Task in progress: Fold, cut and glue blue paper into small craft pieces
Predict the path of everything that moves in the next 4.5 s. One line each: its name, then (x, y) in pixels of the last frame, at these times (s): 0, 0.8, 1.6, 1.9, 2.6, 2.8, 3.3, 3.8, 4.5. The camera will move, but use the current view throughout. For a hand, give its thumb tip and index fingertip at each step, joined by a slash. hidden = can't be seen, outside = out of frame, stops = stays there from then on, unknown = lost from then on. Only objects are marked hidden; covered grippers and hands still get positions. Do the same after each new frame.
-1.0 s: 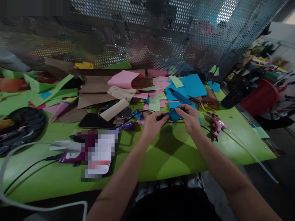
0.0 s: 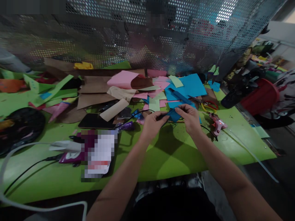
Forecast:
small folded blue paper cone: (173, 115) (170, 109) (166, 114) (166, 114) (169, 109) (170, 110) (172, 110) (175, 114) (164, 105)
left hand: (170, 116)/(169, 114) (167, 112)/(165, 112) (163, 110)/(162, 112) (164, 114)/(163, 109) (169, 115)/(166, 110) (169, 116)/(167, 113) (168, 114)/(168, 113) (172, 116)/(175, 117) (163, 111)/(164, 111)
right hand: (175, 108)/(177, 110) (169, 113)/(171, 108) (174, 116)/(168, 114) (169, 115)/(170, 113) (170, 114)/(171, 109) (171, 112)/(175, 111) (174, 112)/(177, 106) (114, 170)/(112, 171) (154, 120)/(155, 115)

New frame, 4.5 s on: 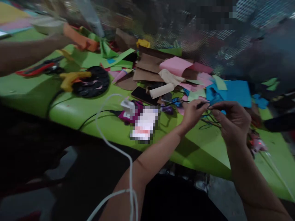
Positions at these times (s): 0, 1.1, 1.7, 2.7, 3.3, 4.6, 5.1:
small folded blue paper cone: (212, 101) (206, 92) (205, 92) (205, 93) (213, 99) (219, 112) (220, 115)
thin blue paper strip: (205, 126) (197, 117) (209, 117) (207, 133) hidden hidden hidden
left hand: (209, 106)/(209, 106) (205, 95)/(199, 95) (204, 94)/(198, 94) (204, 94)/(199, 94) (211, 101)/(206, 99) (215, 113)/(213, 112) (215, 115)/(214, 113)
right hand: (210, 111)/(212, 107) (209, 112)/(206, 110) (222, 107)/(220, 106) (215, 131)/(209, 129) outside/(291, 216) (225, 108)/(224, 112) (224, 109)/(224, 113)

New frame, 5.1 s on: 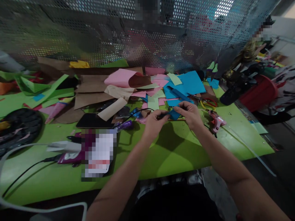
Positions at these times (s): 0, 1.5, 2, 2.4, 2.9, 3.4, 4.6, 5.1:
right hand: (173, 108)/(178, 110) (173, 107)/(178, 109) (173, 107)/(177, 108) (173, 108)/(176, 107) (172, 109)/(177, 110) (169, 113)/(172, 108) (170, 111)/(176, 112) (171, 111)/(176, 112)

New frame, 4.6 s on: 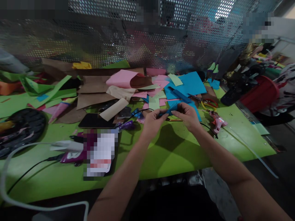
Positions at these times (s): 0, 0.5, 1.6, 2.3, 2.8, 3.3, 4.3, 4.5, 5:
right hand: (171, 112)/(177, 113) (171, 112)/(177, 112) (173, 109)/(177, 111) (174, 108)/(179, 111) (175, 107)/(178, 110) (174, 107)/(178, 110) (174, 108)/(177, 109) (176, 106)/(177, 108) (174, 108)/(177, 110)

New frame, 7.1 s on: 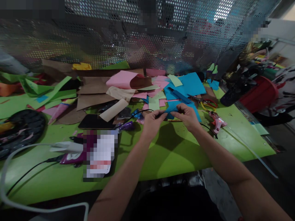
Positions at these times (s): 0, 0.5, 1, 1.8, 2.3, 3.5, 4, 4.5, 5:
small folded blue paper cone: (171, 110) (171, 109) (172, 108) (173, 108) (172, 109) (168, 114) (166, 115) (167, 115) (168, 117)
left hand: (169, 114)/(168, 113) (168, 113)/(167, 112) (168, 114)/(166, 110) (169, 114)/(167, 112) (169, 114)/(166, 113) (136, 115)/(136, 111) unknown
right hand: (170, 112)/(178, 113) (169, 115)/(173, 113) (171, 112)/(178, 113) (171, 112)/(176, 113) (171, 112)/(176, 113) (169, 116)/(170, 116) (168, 117)/(168, 117) (168, 116)/(167, 115) (168, 117)/(167, 111)

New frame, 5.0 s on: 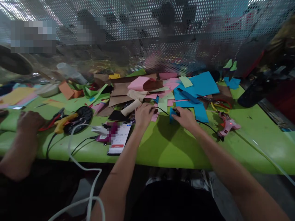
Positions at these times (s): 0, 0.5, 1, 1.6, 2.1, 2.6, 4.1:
curled beige paper sheet: (130, 108) (130, 108) (130, 108) (130, 108) (136, 104) (167, 108) (177, 109)
crumpled beige paper scrap: (136, 95) (136, 95) (139, 91) (173, 104) (180, 107) (182, 108) (201, 100)
small brown paper cone: (153, 113) (155, 117) (158, 121) (158, 121) (158, 121) hidden hidden
left hand: (154, 109)/(155, 108) (158, 100)/(158, 97) (138, 95)/(139, 94) (177, 112)/(177, 116) (135, 108)/(132, 102) (168, 102)/(167, 96) (167, 109)/(166, 105)
right hand: (172, 115)/(172, 110) (175, 114)/(175, 109) (176, 112)/(175, 109) (170, 115)/(172, 98) (176, 112)/(177, 109) (173, 106)/(172, 108) (193, 98)/(191, 98)

